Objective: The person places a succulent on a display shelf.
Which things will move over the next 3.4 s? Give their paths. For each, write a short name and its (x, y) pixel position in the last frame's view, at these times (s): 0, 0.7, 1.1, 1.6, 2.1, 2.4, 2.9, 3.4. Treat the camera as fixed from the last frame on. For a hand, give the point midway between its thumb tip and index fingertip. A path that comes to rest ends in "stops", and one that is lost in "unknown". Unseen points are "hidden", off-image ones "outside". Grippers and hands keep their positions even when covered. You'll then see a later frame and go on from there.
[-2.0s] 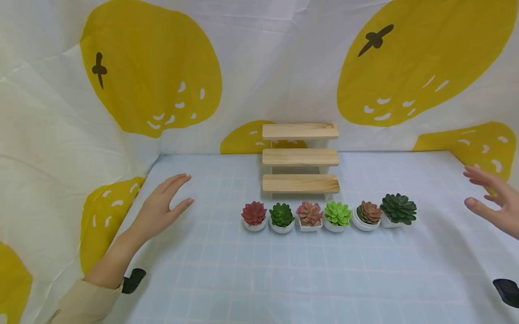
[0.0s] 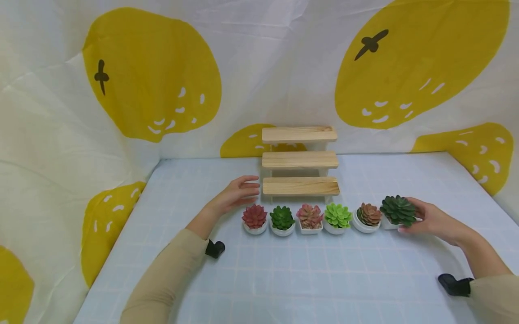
dark green succulent in square white pot: (397, 213) (399, 209) (402, 196) (400, 171) (386, 146) (370, 136) (348, 124) (320, 118)
right hand: (402, 216) (404, 214) (407, 201) (405, 177) (389, 150) (373, 140) (349, 128) (321, 121)

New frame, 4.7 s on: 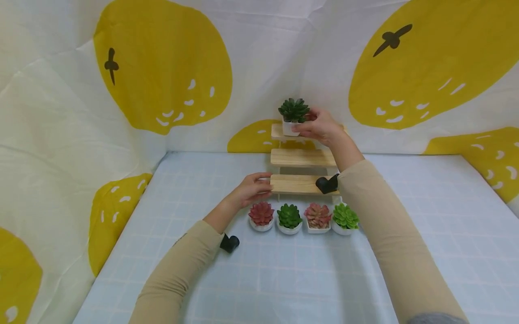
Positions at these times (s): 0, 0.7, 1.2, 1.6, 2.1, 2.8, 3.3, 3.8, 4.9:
right hand: (296, 119) (299, 117) (305, 119) (316, 127) (333, 138) (367, 167) (381, 194) (385, 213) (376, 220)

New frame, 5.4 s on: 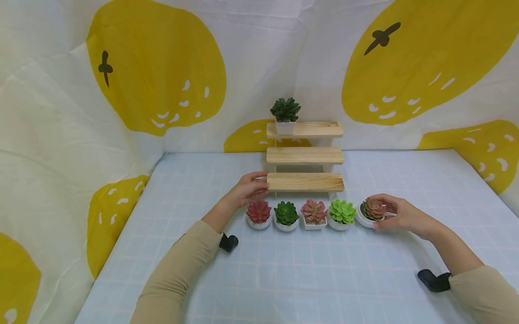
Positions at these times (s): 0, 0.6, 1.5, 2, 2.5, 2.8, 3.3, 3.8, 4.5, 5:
brown succulent in round white pot: (371, 213) (372, 206) (371, 194) (371, 183) (368, 168) (364, 159) (358, 149) (350, 138) (337, 122) (329, 119)
right hand: (371, 214) (373, 206) (373, 193) (373, 183) (371, 168) (367, 159) (358, 148) (351, 136) (339, 120) (329, 116)

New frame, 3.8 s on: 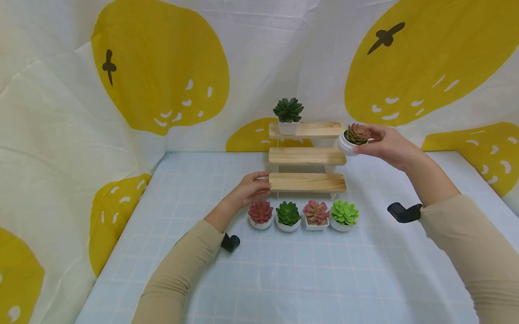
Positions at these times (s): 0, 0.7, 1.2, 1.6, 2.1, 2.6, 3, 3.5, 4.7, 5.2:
brown succulent in round white pot: (354, 139) (340, 123) (332, 119) stops
right hand: (354, 137) (342, 121) (332, 116) (327, 115) (328, 115) (339, 113) (350, 116) (358, 134) (356, 199) (351, 212)

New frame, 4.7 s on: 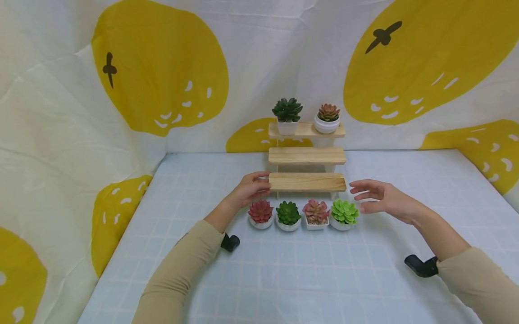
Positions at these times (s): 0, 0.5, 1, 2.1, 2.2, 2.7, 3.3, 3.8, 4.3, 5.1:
lime green succulent in round white pot: (344, 214) (344, 214) (344, 215) (344, 213) (344, 213) (346, 209) (352, 193) (351, 176) (337, 162) (306, 146)
right hand: (356, 198) (351, 211) (347, 215) (344, 216) (344, 215) (348, 210) (353, 195) (352, 178) (337, 164) (307, 146)

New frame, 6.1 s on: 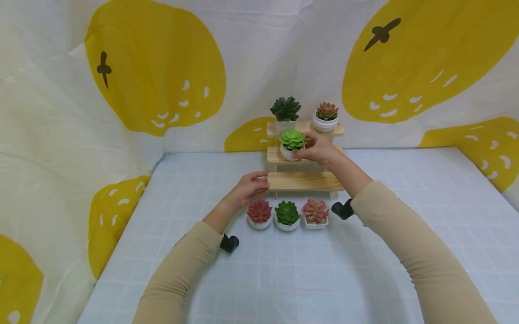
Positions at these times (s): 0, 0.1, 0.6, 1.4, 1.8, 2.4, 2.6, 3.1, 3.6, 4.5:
right hand: (294, 146) (295, 145) (303, 144) (324, 166) (332, 184) (328, 206) (326, 210) (322, 216) stops

